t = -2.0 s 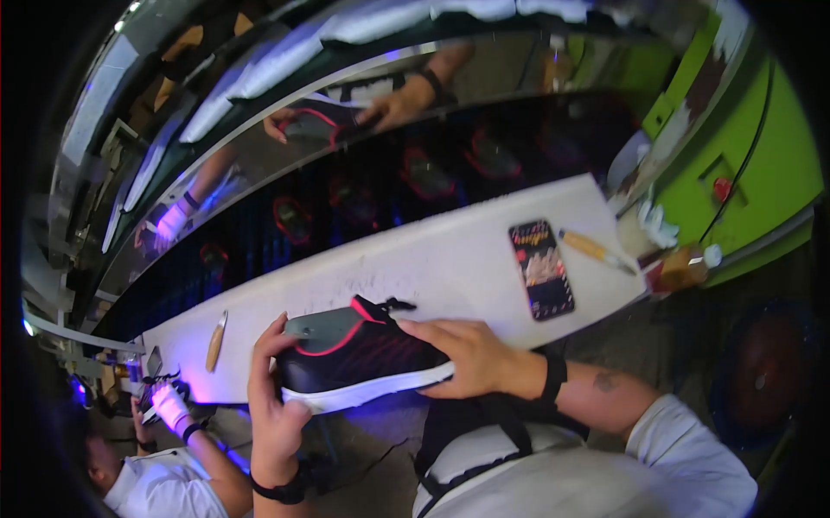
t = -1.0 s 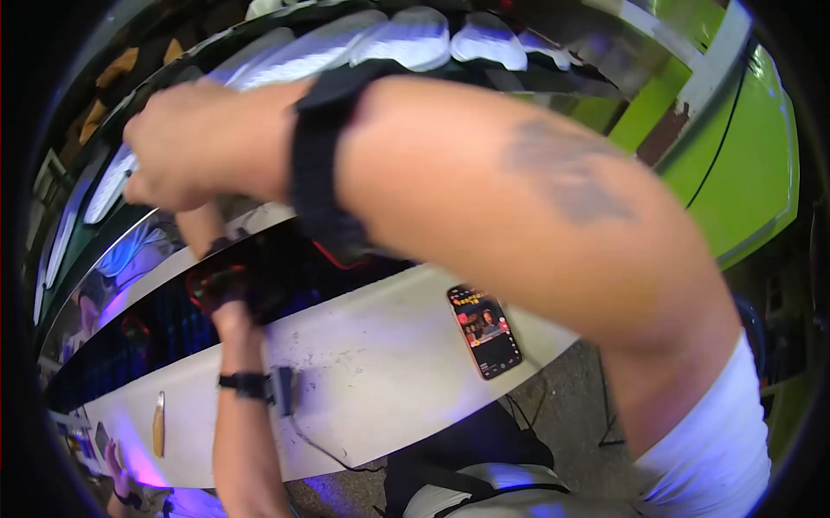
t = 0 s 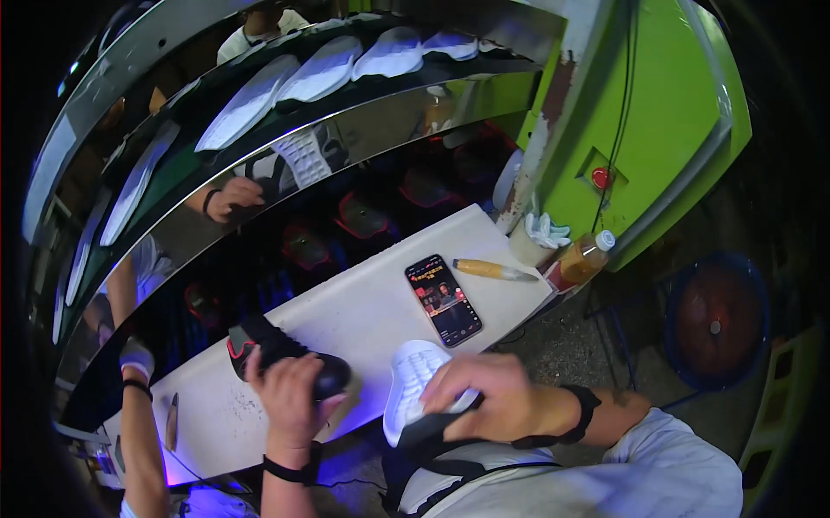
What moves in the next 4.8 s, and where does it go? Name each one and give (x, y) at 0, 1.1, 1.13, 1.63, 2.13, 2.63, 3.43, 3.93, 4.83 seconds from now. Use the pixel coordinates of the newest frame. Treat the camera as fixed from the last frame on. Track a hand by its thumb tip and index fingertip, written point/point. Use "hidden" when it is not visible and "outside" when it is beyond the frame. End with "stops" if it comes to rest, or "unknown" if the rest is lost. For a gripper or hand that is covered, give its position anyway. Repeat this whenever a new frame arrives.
black shoe upper with red trim: (285, 361) (357, 396) (357, 399) (375, 432) (372, 425) (398, 384) (343, 400) (380, 416) (376, 387)
white shoe sole with black tread: (418, 388) (415, 443) (415, 445) (435, 493) (452, 485) (461, 438) (386, 489) (416, 475) (398, 469)
left hand: (349, 395)/(313, 367) (412, 471)/(368, 466) (415, 471)/(371, 468) (441, 508)/(389, 511) (441, 485)/(399, 499) (479, 442)/(425, 411) (403, 517)/(319, 469) outside/(338, 503) (406, 490)/(336, 454)
right hand: (439, 434)/(442, 401) (415, 463)/(427, 429) (419, 467)/(430, 428) (447, 505)/(455, 462) (470, 499)/(468, 446) (501, 378)/(458, 400) outside/(381, 486) (420, 496)/(423, 477) (403, 480)/(407, 462)

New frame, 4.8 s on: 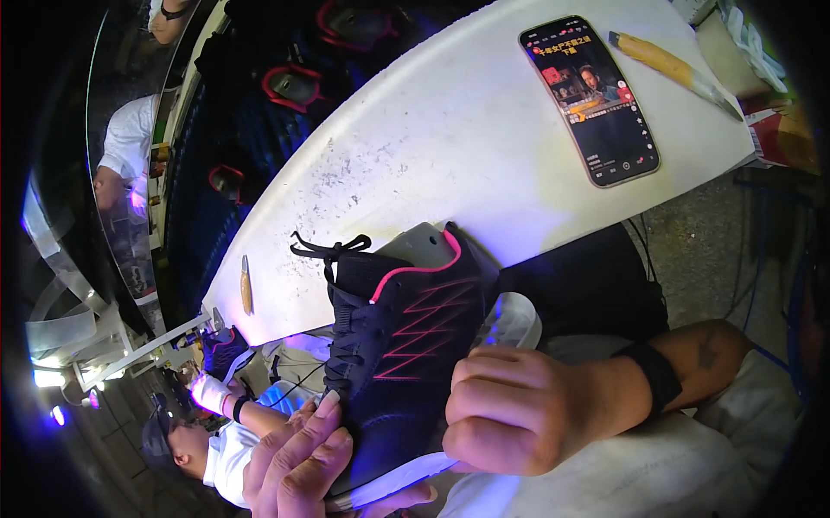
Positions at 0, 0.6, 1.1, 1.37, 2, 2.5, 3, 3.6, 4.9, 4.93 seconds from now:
black shoe upper with red trim: (399, 356) (357, 334) (394, 266) (194, 310) (311, 271) (277, 293) (306, 262) (330, 252) (366, 365) (363, 365)
white shoe sole with black tread: (447, 447) (386, 396) (407, 314) (349, 473) (325, 223) (283, 236) (372, 214) (409, 136) (482, 462) (468, 455)
left hand: (447, 480)/(339, 437) (341, 441)/(280, 411) (335, 313)/(358, 305) (367, 353)/(235, 258) (350, 335)/(257, 241) (386, 318)/(252, 218) (408, 274)/(261, 176) (356, 279)/(258, 201) (495, 458)/(387, 403) (460, 464)/(364, 392)
right hand: (456, 451)/(466, 433) (417, 364)/(422, 346) (434, 306)/(441, 206) (259, 448)/(167, 9) (252, 128)/(249, 80) (175, 234)/(207, 135) (69, 240)/(213, 38) outside outside/(350, 443) outside/(361, 430)

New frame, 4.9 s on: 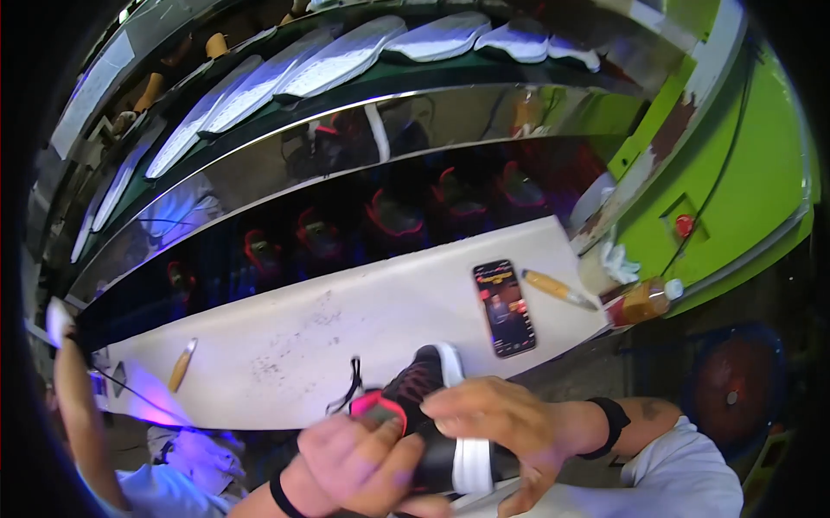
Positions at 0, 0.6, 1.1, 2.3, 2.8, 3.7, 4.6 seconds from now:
black shoe upper with red trim: (412, 408) (332, 387) hidden hidden hidden hidden hidden
white shoe sole with black tread: (467, 447) (348, 421) outside hidden hidden hidden hidden
black shoe upper with red trim: (319, 237) (319, 237) (314, 225) (311, 346) (374, 406) (423, 434) (427, 408)
white shoe sole with black tread: (266, 82) (266, 82) (266, 82) (422, 342) (435, 439) (454, 494) (471, 470)
left hand: (443, 488)/(410, 423) (279, 426)/(268, 376) (327, 231)/(294, 236) (391, 385)/(368, 343) (369, 418)/(351, 360) (450, 509)/(396, 501) (497, 476)/(442, 456)
right hand: (485, 496)/(438, 416) (406, 415)/(371, 351) unknown

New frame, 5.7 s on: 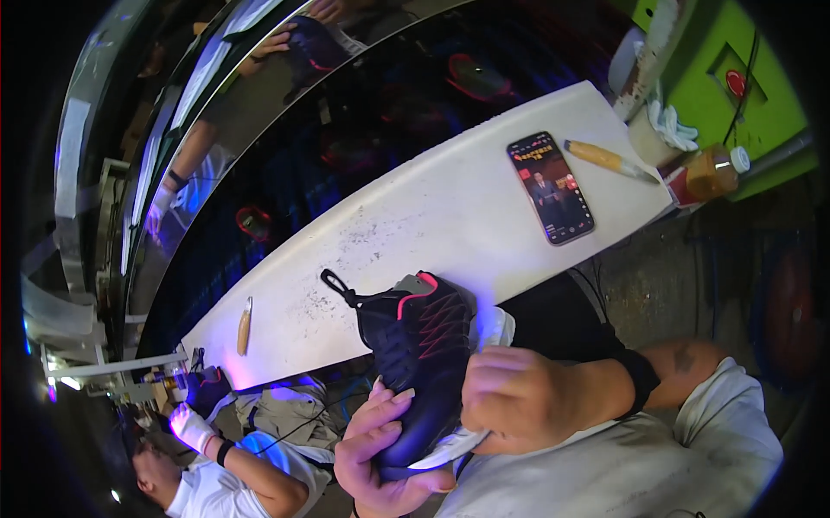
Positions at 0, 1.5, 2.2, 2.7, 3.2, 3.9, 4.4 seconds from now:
black shoe upper with red trim: (418, 369) (403, 329) (362, 324) (388, 225) (326, 274) (350, 261) (430, 359)
white shoe sole with black tread: (464, 434) (427, 404) (367, 362) (448, 268) (339, 206) (372, 216) (493, 378)
left hand: (465, 489)/(390, 428) (421, 406)/(359, 374) (338, 369)/(305, 330) (390, 331)/(311, 279) (367, 316)/(315, 252) (405, 296)/(325, 241) (496, 423)/(413, 346)
right hand: (477, 444)/(474, 424) (439, 404)/(437, 391) (393, 364)/(393, 331) (450, 227)/(413, 122) (301, 250)/(315, 165) (362, 187)/(337, 167) (516, 453)/(440, 345)

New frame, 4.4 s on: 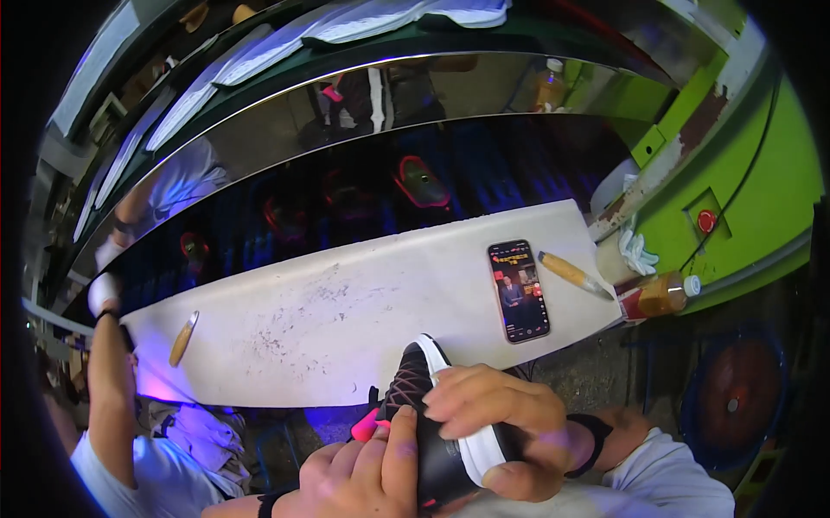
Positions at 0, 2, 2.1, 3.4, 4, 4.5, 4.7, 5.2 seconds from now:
black shoe upper with red trim: (421, 421) (340, 357) (336, 359) hidden hidden hidden hidden hidden
white shoe sole with black tread: (477, 443) (352, 395) (348, 394) hidden hidden hidden hidden hidden
black shoe upper with red trim: (348, 194) (348, 194) (348, 194) (363, 205) (344, 364) (319, 352) (321, 325) (435, 349)
white shoe sole with black tread: hidden hidden hidden (178, 93) (170, 95) (433, 370) (466, 390) (475, 409)
wooden-handled knife: (573, 275) (407, 261) (444, 228) (586, 267) stops
left hand: (460, 483)/(403, 407) (306, 433)/(277, 349) (302, 435)/(272, 353) (362, 194)/(327, 192) (284, 302)/(286, 309) (369, 397)/(363, 366) (352, 363)/(326, 324) (341, 398)/(357, 322)
right hand: (504, 500)/(443, 410) (409, 267)/(397, 260) (446, 249)/(438, 232) unknown

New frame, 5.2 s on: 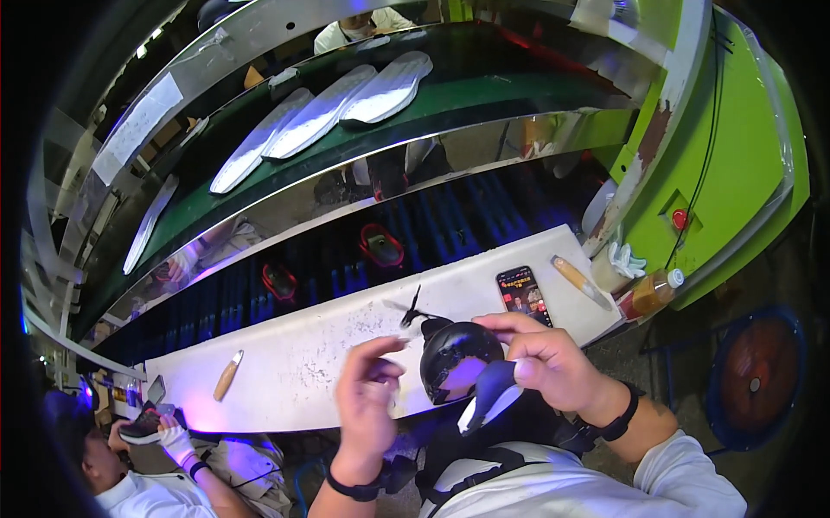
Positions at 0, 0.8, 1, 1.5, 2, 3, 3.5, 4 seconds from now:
black shoe upper with red trim: (456, 359) (459, 397) (458, 403) (471, 398) (484, 381) (521, 366) (433, 392) (461, 410)
white shoe sole with black tread: (490, 395) (484, 451) (483, 459) (503, 437) (508, 418) (541, 395) (465, 457) (481, 463)
left hand: (392, 395)/(395, 345) (481, 477)/(436, 467) (486, 482)/(438, 478) (500, 458)/(457, 461) (522, 424)/(483, 425) (533, 397)/(513, 336) (472, 473)/(414, 440) (469, 516)/(408, 472)
right hand: (508, 368)/(509, 382) (493, 471)/(511, 435) (497, 481)/(515, 444) (518, 450)/(503, 392) (541, 388)/(515, 380) (556, 394)/(546, 349) (511, 497)/(448, 453) (470, 491)/(476, 464)

